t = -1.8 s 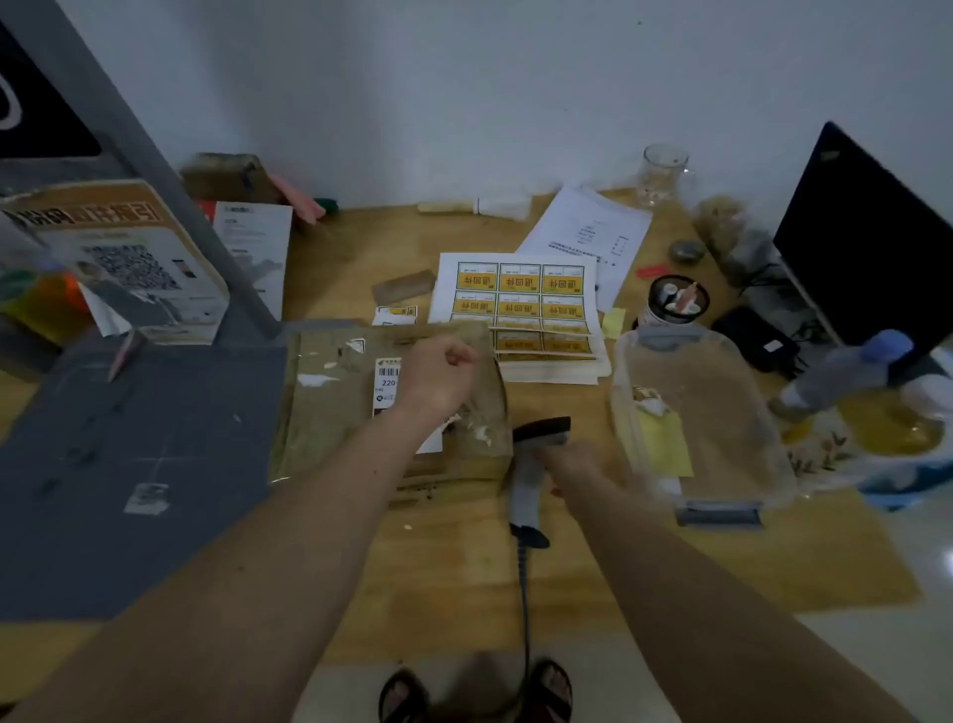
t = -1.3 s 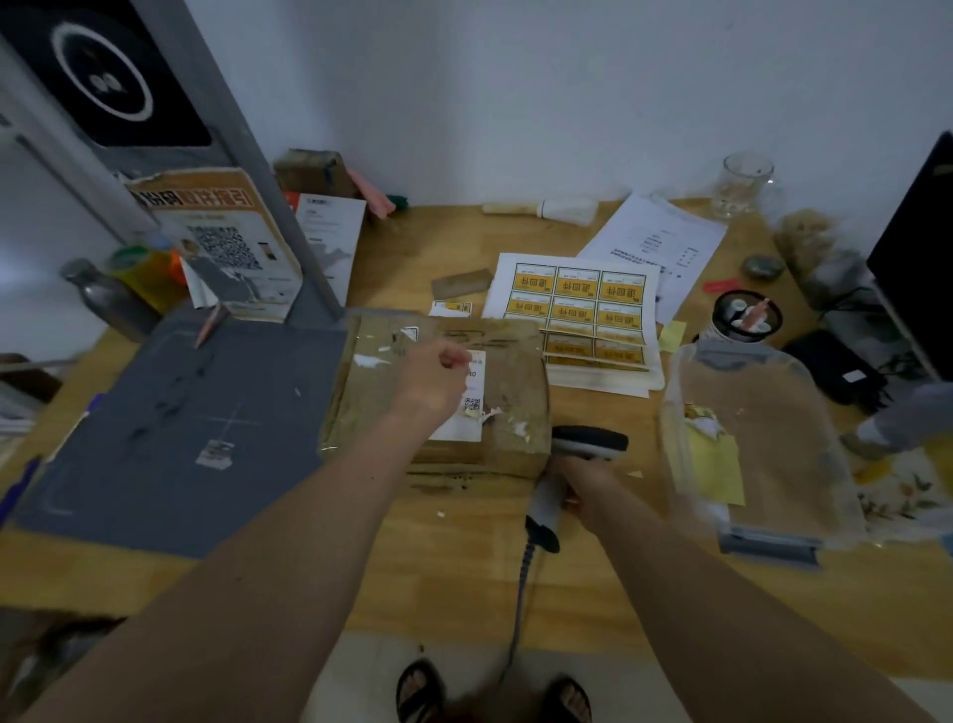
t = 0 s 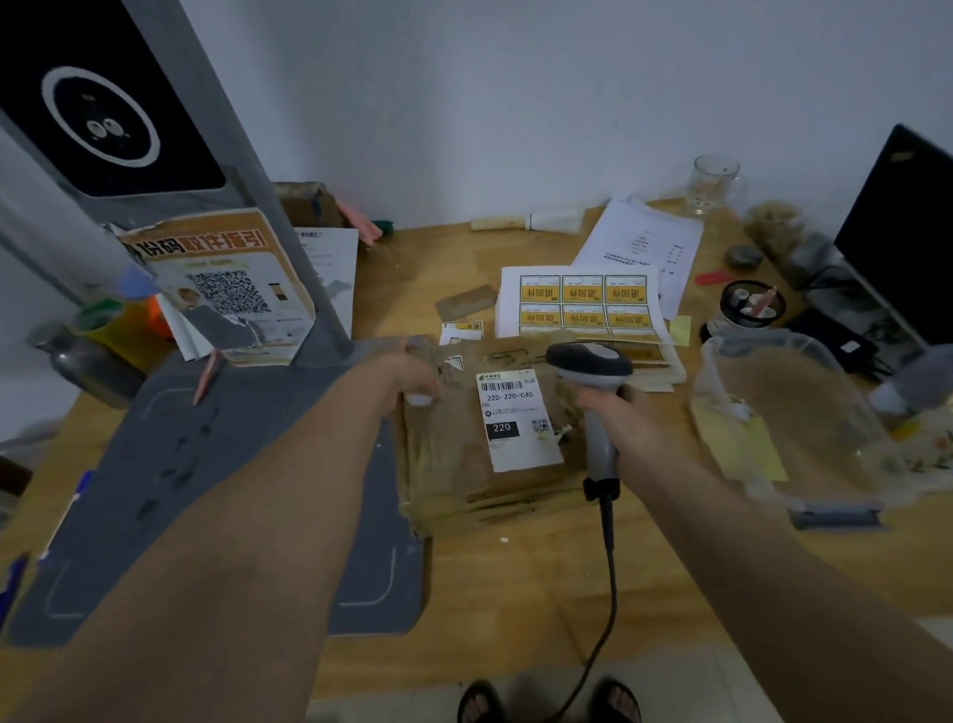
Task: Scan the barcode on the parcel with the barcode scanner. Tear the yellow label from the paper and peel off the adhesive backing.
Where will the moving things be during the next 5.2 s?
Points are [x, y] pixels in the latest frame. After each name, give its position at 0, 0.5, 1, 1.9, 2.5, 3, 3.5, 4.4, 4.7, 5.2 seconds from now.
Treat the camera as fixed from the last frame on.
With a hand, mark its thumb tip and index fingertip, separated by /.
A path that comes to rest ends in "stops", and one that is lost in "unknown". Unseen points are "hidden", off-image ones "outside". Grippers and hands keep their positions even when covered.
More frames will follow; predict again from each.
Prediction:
taped cardboard parcel: [494, 429] [503, 423] [505, 425] [503, 408] [505, 398] [512, 405] [504, 400] [492, 429] [515, 454] [523, 458]
handheld barcode scanner: [596, 405] [605, 409] [626, 498] [640, 494] [692, 480] [672, 469] [627, 451] [644, 449] stops
left hand: [447, 395]/[424, 362] [464, 438]/[433, 334] [453, 438]/[424, 317] [456, 427]/[424, 305] [450, 415]/[426, 302] [467, 377]/[430, 311] [466, 373]/[428, 313] [430, 392]/[375, 403] [453, 426]/[403, 431] [401, 345]/[407, 354]
right hand: [574, 399]/[582, 383] [578, 409]/[580, 390] [573, 464]/[582, 484] [586, 463]/[594, 480] [626, 451]/[631, 468] [643, 475]/[662, 457] [608, 467]/[636, 451] [583, 394]/[574, 400] [601, 425]/[606, 428] [529, 331]/[525, 318]

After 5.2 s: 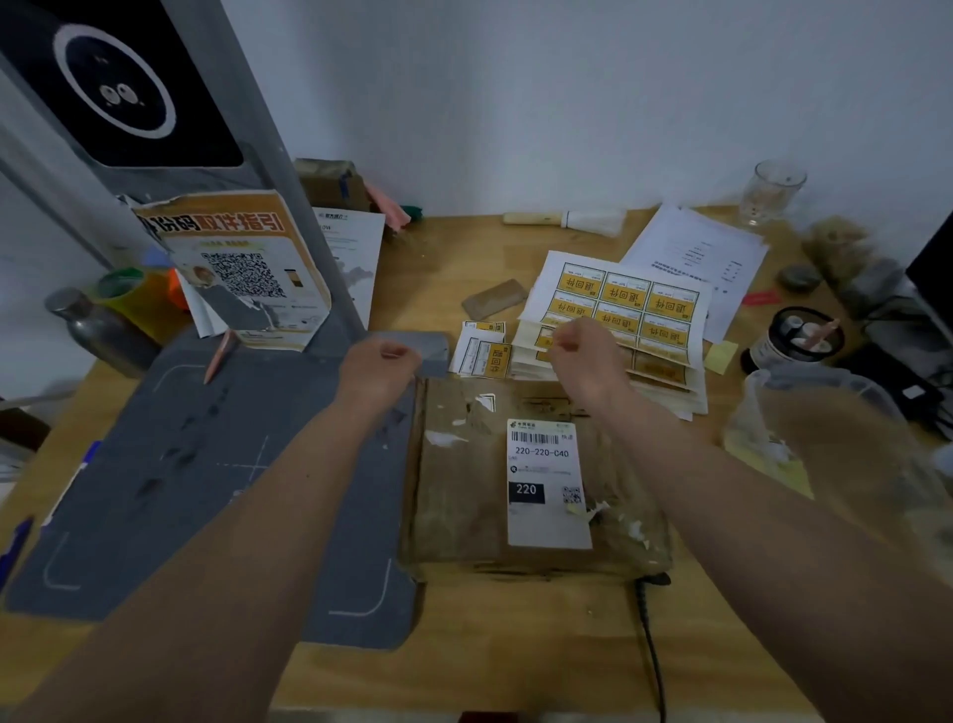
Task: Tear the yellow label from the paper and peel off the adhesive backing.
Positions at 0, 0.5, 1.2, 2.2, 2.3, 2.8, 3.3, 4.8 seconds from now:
yellow adhesive label: [487, 356] [487, 356] [484, 357] [555, 300] [572, 313] [617, 364] [609, 363] [604, 351]
left hand: [416, 351]/[421, 361] [442, 332]/[441, 333] [443, 344]/[442, 348] [514, 325]/[513, 321] [524, 330]/[524, 323] [610, 352]/[612, 334] [583, 372]/[644, 320] [577, 334]/[591, 326]
right hand: [557, 349]/[553, 333] [496, 348]/[493, 339] [485, 369]/[495, 325] [546, 320]/[553, 315] [559, 332]/[569, 331] [615, 347]/[612, 360] [588, 333]/[588, 333] [593, 324]/[593, 325]

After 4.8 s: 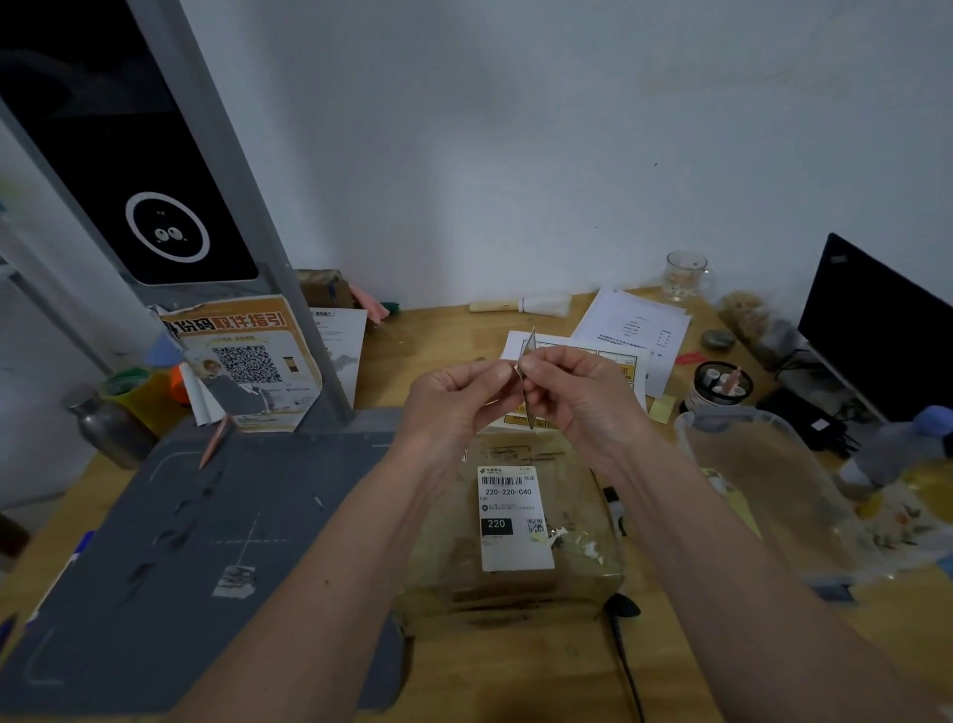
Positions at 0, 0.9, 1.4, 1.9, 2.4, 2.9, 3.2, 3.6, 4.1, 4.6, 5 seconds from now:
yellow adhesive label: [527, 385] [526, 400] [527, 411] stops
left hand: [509, 375]/[519, 370] [513, 365]/[529, 332] [512, 369]/[527, 347] [519, 365]/[533, 349] [522, 365]/[535, 352] [516, 362]/[531, 348] [512, 360]/[525, 343] [517, 372]/[531, 354] [523, 372]/[529, 358] [529, 378]/[521, 345] [528, 375]/[523, 344]
right hand: [519, 368]/[518, 368] [520, 357]/[521, 355] [528, 358]/[531, 354] [530, 353]/[541, 356] [521, 355]/[530, 357] [519, 354]/[522, 351] [527, 354]/[519, 346] [530, 356]/[528, 348] [520, 362]/[522, 351] [525, 356]/[518, 344] [520, 355]/[516, 344]

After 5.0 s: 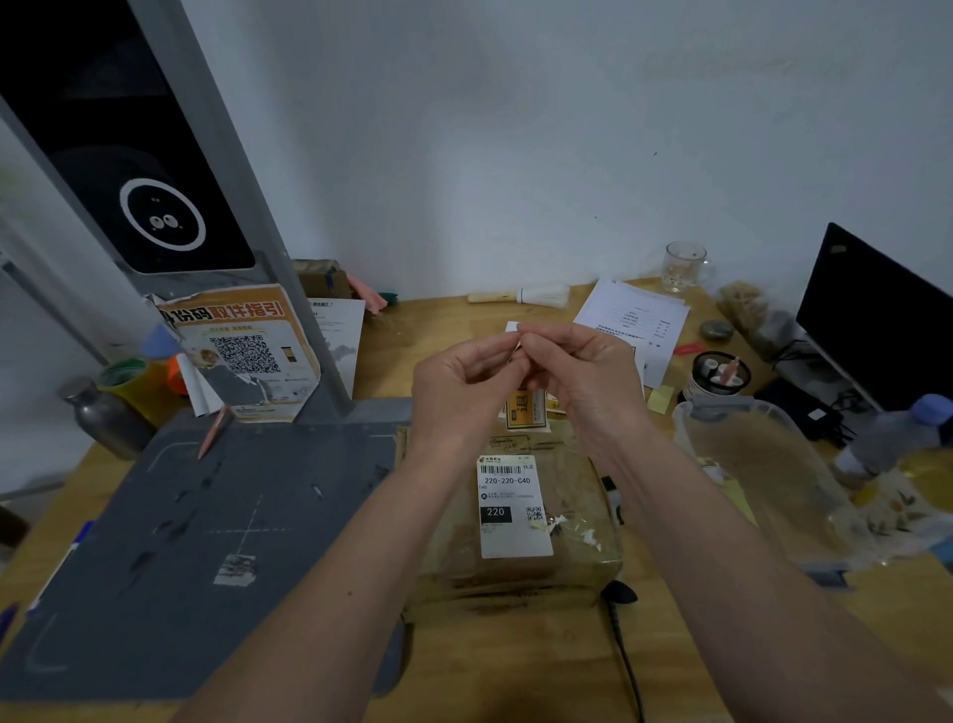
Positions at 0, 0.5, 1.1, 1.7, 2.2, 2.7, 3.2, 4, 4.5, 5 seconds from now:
yellow adhesive label: [524, 402] [519, 400] [514, 395] [498, 377] [499, 377] [494, 375] [528, 399] stops
left hand: [528, 362]/[522, 332] [524, 353]/[516, 335] [504, 366]/[494, 349] [507, 375]/[514, 342] [510, 375]/[507, 339] [497, 370]/[505, 337] [510, 365]/[514, 330] [510, 366]/[515, 350] [513, 368]/[524, 347] [518, 365]/[522, 340]
right hand: [519, 343]/[516, 332] [525, 341]/[516, 334] [525, 360]/[522, 357] [526, 346]/[515, 346] [521, 358]/[510, 359] [518, 357]/[510, 353] [511, 360]/[514, 338] [515, 359]/[514, 343] stops

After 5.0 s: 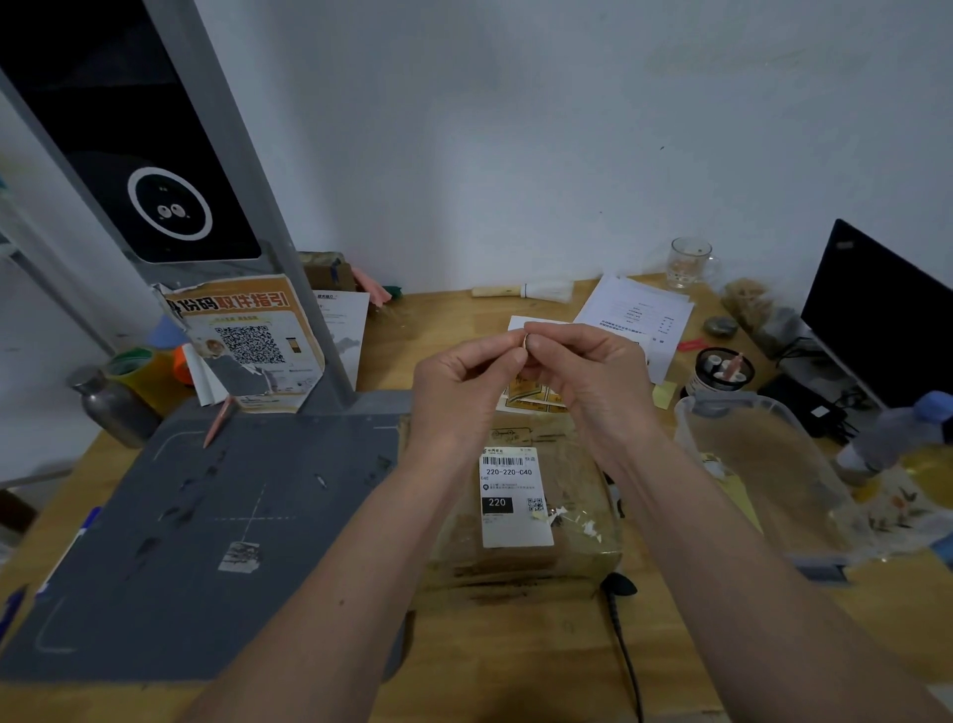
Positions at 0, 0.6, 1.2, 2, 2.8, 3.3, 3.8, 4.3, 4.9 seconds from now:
yellow adhesive label: [530, 383] [527, 378] [491, 340] [497, 357] [494, 382] [495, 376] [512, 374] [513, 379] [515, 382]
left hand: [521, 355]/[526, 330] [520, 349]/[523, 322] [507, 344]/[474, 309] [516, 381]/[476, 312] [479, 340]/[486, 344] [476, 351]/[467, 320] [512, 355]/[512, 325] [509, 350]/[515, 324] [510, 354]/[517, 330]
right hand: [524, 346]/[523, 334] [528, 334]/[518, 329] [520, 351]/[526, 335] [520, 349]/[521, 340] [520, 350]/[522, 352] [525, 341]/[520, 347] [514, 340]/[507, 346] [522, 337]/[512, 345] [519, 334]/[516, 346]

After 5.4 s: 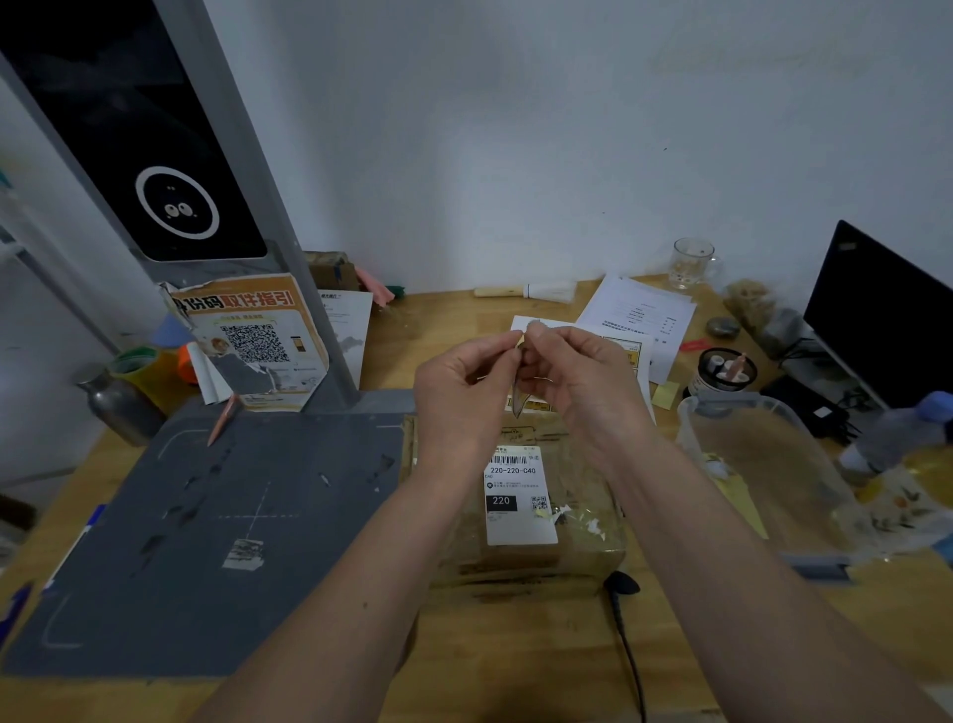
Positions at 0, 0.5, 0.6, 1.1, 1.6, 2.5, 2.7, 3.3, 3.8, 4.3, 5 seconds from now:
yellow adhesive label: [518, 379] [517, 375] [519, 369] [525, 345] [526, 337] [521, 333] [520, 332] [527, 330] [534, 331] [530, 332] [525, 332]
left hand: [513, 352]/[520, 327] [513, 355]/[522, 329] [512, 355]/[523, 329] [515, 355]/[519, 333] [516, 355]/[518, 336] [507, 360]/[510, 354] [508, 361]/[510, 356] [512, 359]/[515, 356] [521, 361]/[525, 356] [514, 366]/[522, 364] [512, 361]/[517, 358]
right hand: [527, 333]/[519, 346] [525, 331]/[518, 348] [523, 333]/[518, 349] [522, 345]/[518, 349] [518, 347]/[515, 349] [514, 355]/[512, 355] [516, 352]/[513, 355] [513, 353]/[510, 361] [521, 357]/[515, 368] stops

